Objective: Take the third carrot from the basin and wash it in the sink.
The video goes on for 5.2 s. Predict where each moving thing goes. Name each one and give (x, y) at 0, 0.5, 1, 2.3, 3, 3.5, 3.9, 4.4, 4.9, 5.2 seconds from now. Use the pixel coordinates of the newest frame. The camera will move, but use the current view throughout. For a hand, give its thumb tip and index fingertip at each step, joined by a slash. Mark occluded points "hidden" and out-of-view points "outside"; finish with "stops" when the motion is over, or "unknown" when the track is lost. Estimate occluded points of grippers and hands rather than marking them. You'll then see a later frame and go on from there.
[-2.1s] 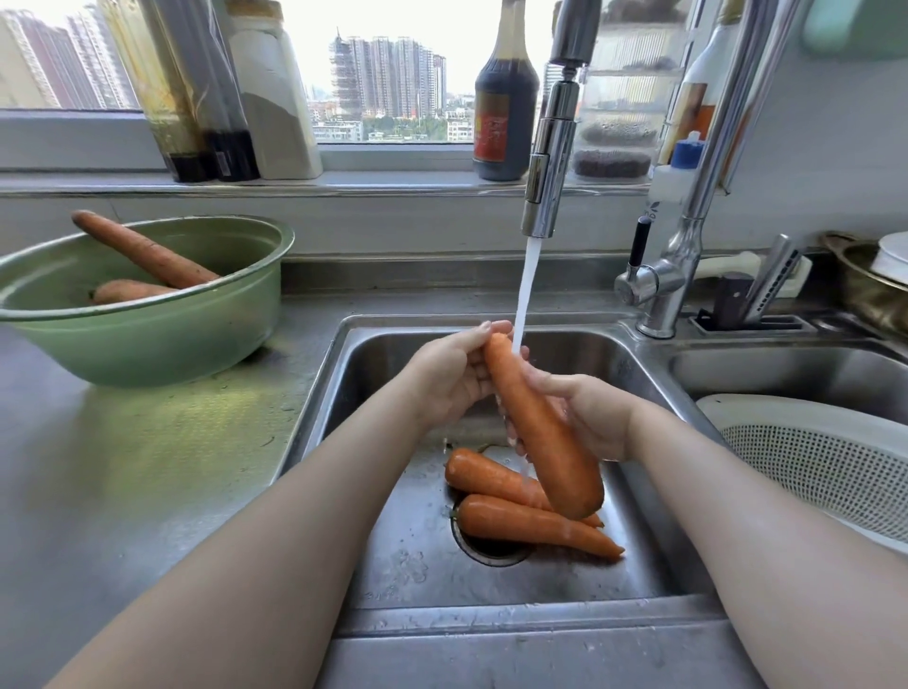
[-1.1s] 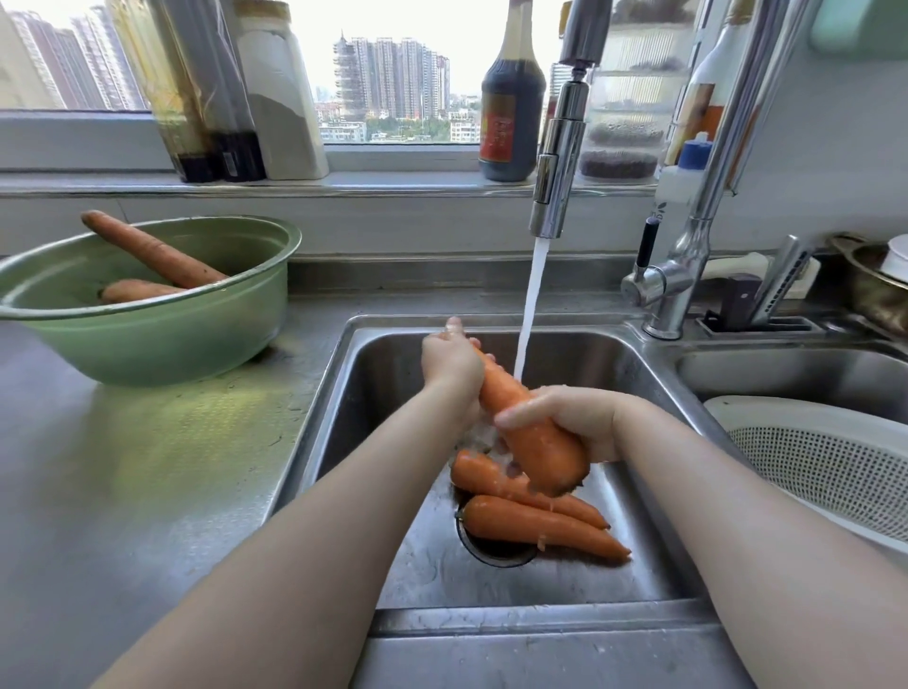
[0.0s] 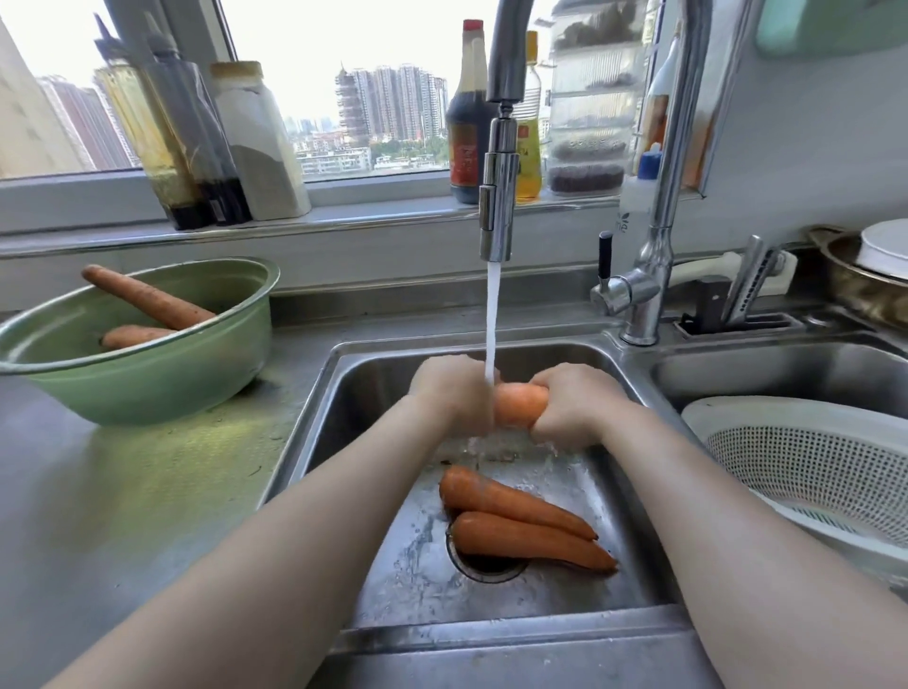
thick orange carrot: (514, 405) (504, 431) (453, 426) (526, 434) (528, 422) (508, 408) (530, 407) (513, 442) (538, 461) (526, 498)
left hand: (490, 405)/(485, 395) (493, 471)/(474, 452) (466, 415)/(455, 443) (487, 365)/(479, 362) (477, 368)/(495, 393) (470, 368)/(484, 366) (484, 377)/(507, 373) (487, 362)/(491, 362) (479, 385)/(488, 385) (460, 481)/(468, 470)
right hand: (534, 435)/(530, 415) (533, 460)/(520, 434) (469, 409)/(478, 358) (484, 379)/(490, 446) (518, 464)/(521, 447) (500, 448)/(506, 419) (517, 464)/(514, 414) (504, 450)/(476, 419) (485, 437)/(480, 443) (477, 513)/(482, 486)

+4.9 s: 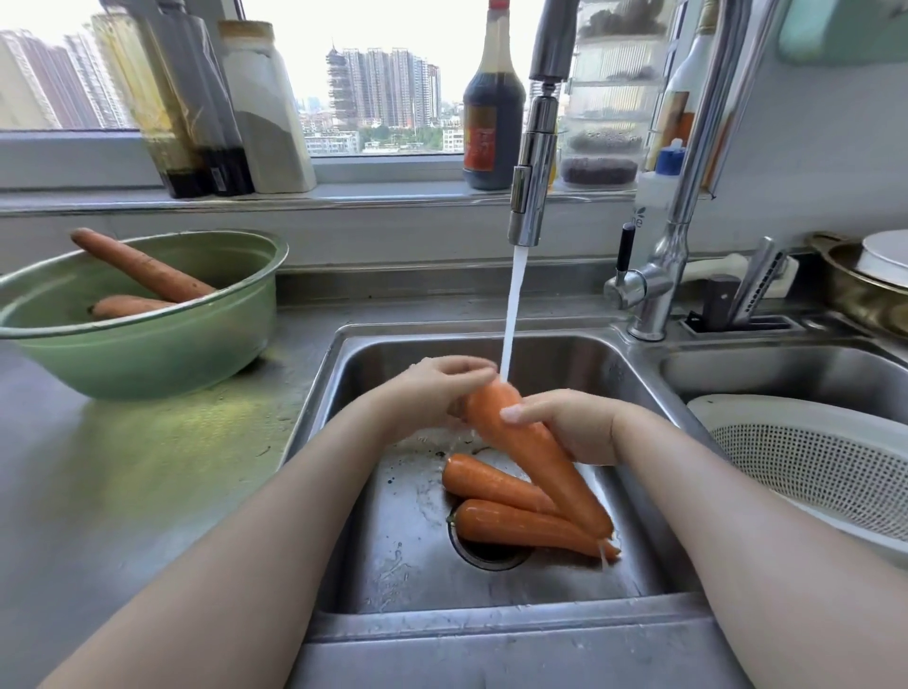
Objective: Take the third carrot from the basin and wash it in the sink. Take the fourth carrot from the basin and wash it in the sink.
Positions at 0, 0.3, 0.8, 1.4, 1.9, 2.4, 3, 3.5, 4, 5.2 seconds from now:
thick orange carrot: (536, 452) (521, 488) (525, 496) stops
dirt-speckled carrot: (136, 307) (136, 307) (136, 307) (136, 307) (124, 318) (124, 272) (371, 277) (513, 399) (522, 418) (530, 449)
left hand: (493, 372)/(500, 373) (467, 469)/(474, 458) (469, 431)/(468, 432) (240, 241)/(240, 260) (139, 296)/(155, 284) (141, 296)/(154, 243) (361, 295)/(370, 256) (476, 360)/(440, 338) (480, 357)/(479, 378) (487, 355)/(505, 368)
right hand: (499, 425)/(488, 431) (484, 501)/(488, 474) (472, 454)/(489, 457) (249, 227)/(236, 240) (166, 330)/(183, 313) (184, 268)/(197, 268) (393, 301)/(407, 323) (532, 395)/(524, 407) (511, 383)/(510, 433) (484, 431)/(479, 421)

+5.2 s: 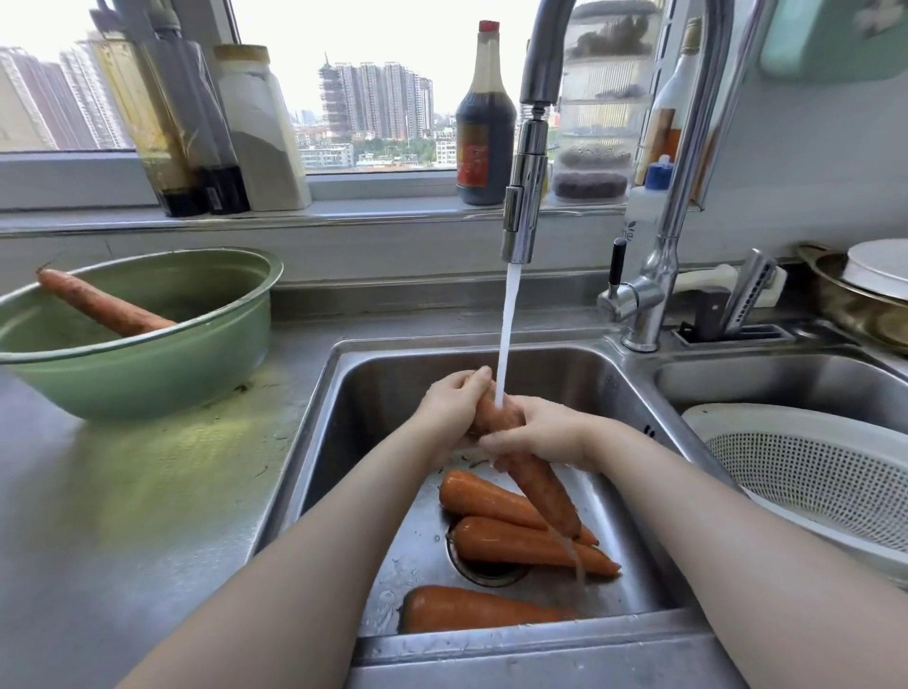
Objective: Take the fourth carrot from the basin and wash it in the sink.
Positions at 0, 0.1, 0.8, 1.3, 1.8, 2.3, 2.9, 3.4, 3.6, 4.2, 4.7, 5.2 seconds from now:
dirt-speckled carrot: (528, 463) (530, 456) (532, 460) (525, 459) (526, 451) (512, 461) (508, 446) (528, 436) (519, 454) (523, 435) (547, 452) (530, 449)
left hand: (484, 368)/(501, 381) (487, 368)/(496, 367) (478, 380)/(493, 383) (488, 363)/(488, 375) (512, 379)/(518, 361) (497, 375)/(499, 369) (476, 349)/(482, 365) (501, 366)/(486, 354) (481, 356)/(482, 367) (478, 363)/(484, 348) (496, 374)/(507, 357) (481, 370)/(489, 348)
right hand: (482, 445)/(477, 435) (480, 435)/(474, 430) (480, 397)/(477, 397) (492, 440)/(477, 414) (488, 419)/(483, 378) (501, 368)/(475, 370) (471, 347)/(456, 358) (516, 351)/(486, 391) (485, 384)/(474, 414) (494, 371)/(478, 410) (519, 359)/(505, 403) (500, 361)/(477, 391)

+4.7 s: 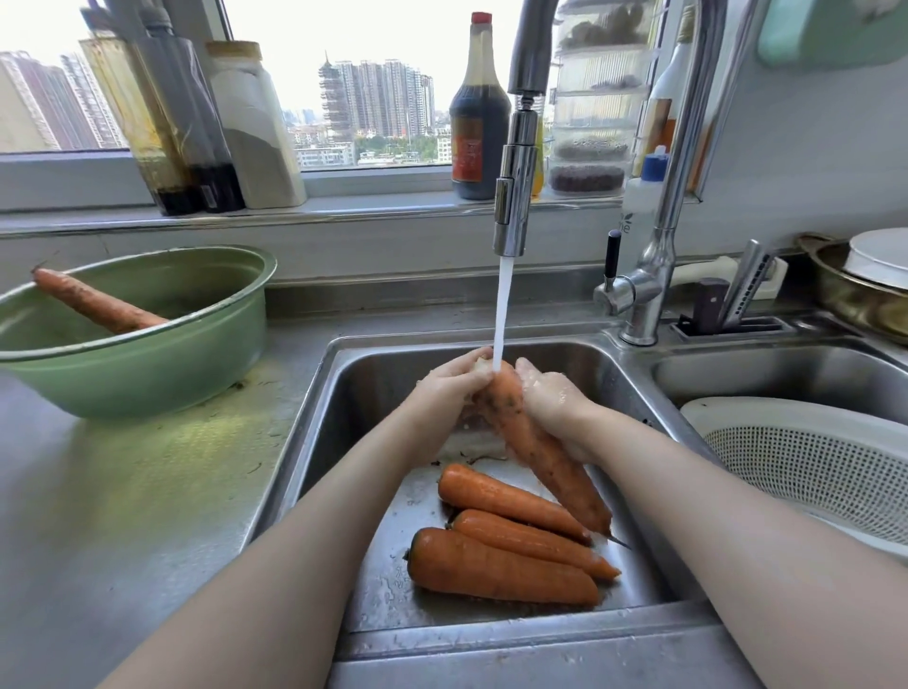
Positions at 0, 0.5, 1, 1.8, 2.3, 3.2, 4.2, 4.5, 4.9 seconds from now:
dirt-speckled carrot: (542, 448) (526, 444) (539, 460) (535, 455) (537, 458) (540, 458) (527, 470) (530, 457) (530, 447)
left hand: (491, 369)/(502, 352) (476, 365)/(484, 343) (514, 390)/(513, 359) (476, 361)/(505, 366) (484, 365)/(498, 358) (505, 363)/(509, 341) (483, 386)/(487, 372) (476, 396)/(483, 370) (488, 381)/(487, 358)
right hand: (514, 354)/(501, 399) (495, 356)/(473, 387) (508, 363)/(482, 405) (495, 368)/(480, 393) (487, 370)/(470, 390) (506, 340)/(475, 384) (491, 433)/(465, 395) (486, 430)/(464, 391) (482, 398)/(473, 369)

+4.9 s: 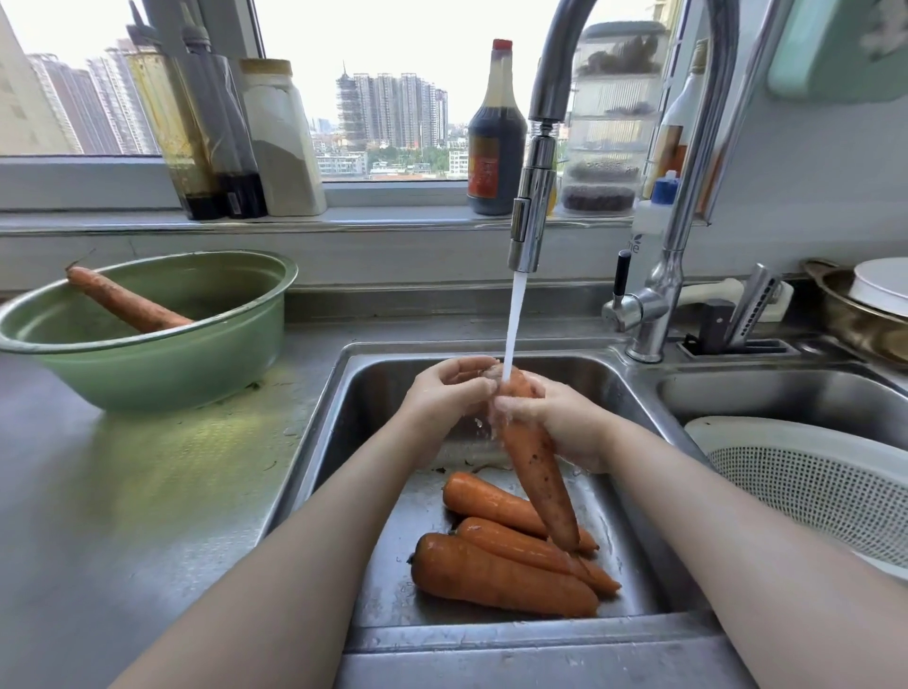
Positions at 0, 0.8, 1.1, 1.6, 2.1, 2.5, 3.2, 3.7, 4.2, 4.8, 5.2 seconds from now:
dirt-speckled carrot: (536, 457) (525, 447) (526, 450) (510, 433) (480, 419) (495, 421) (455, 452) (454, 470) (492, 487) (511, 451) (520, 442)
left hand: (497, 391)/(497, 369) (491, 375)/(487, 354) (485, 372)/(484, 371) (476, 359)/(464, 360) (458, 374)/(444, 370) (495, 438)/(490, 402) (485, 444)/(481, 441) (489, 426)/(485, 425) (504, 422)/(509, 441) (498, 388)/(490, 359) (472, 366)/(476, 357)
right hand: (491, 407)/(483, 379) (489, 392)/(473, 384) (493, 386)/(476, 403) (488, 401)/(483, 424) (487, 400)/(492, 432) (500, 396)/(488, 421) (512, 381)/(532, 421) (494, 388)/(498, 383) (507, 371)/(478, 407) (503, 389)/(472, 413) (494, 392)/(484, 426)

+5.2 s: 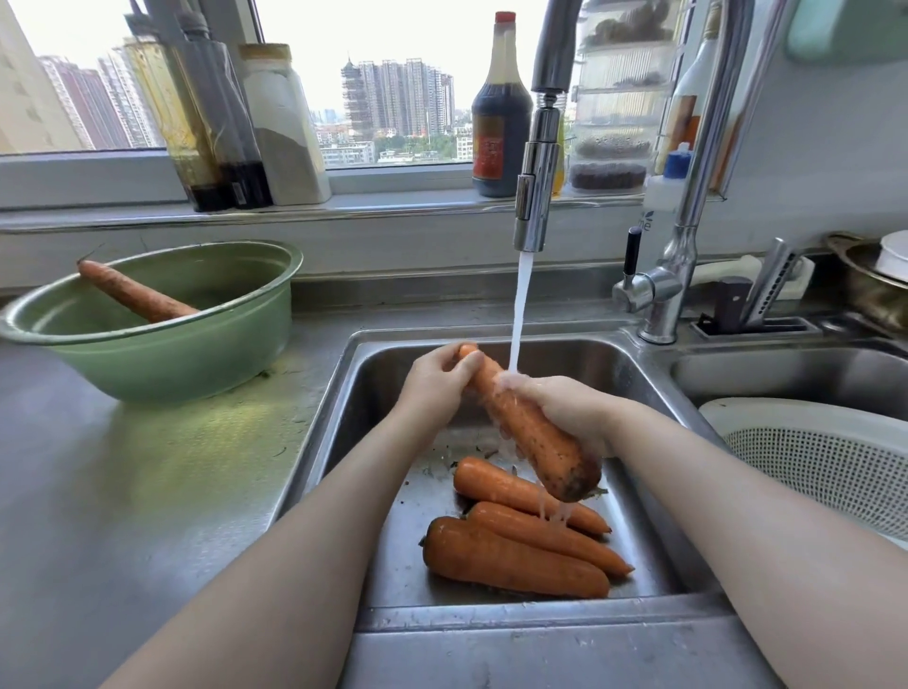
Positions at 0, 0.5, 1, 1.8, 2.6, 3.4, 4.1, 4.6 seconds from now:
dirt-speckled carrot: (529, 426) (543, 430) (556, 434) (549, 433) (549, 439) (548, 429) (535, 432) (542, 421)
left hand: (480, 350)/(484, 341) (496, 340)/(502, 342) (505, 339)/(511, 338) (514, 357)/(512, 341) (492, 341)/(506, 343) (516, 363)/(513, 342) (489, 345)/(493, 341) (501, 348)/(496, 346)
right hand: (502, 376)/(493, 410) (506, 367)/(499, 412) (523, 361)/(504, 419) (522, 357)/(506, 397) (515, 366)/(508, 403) (522, 362)/(505, 400) (490, 427)/(493, 422) (498, 418)/(508, 417)

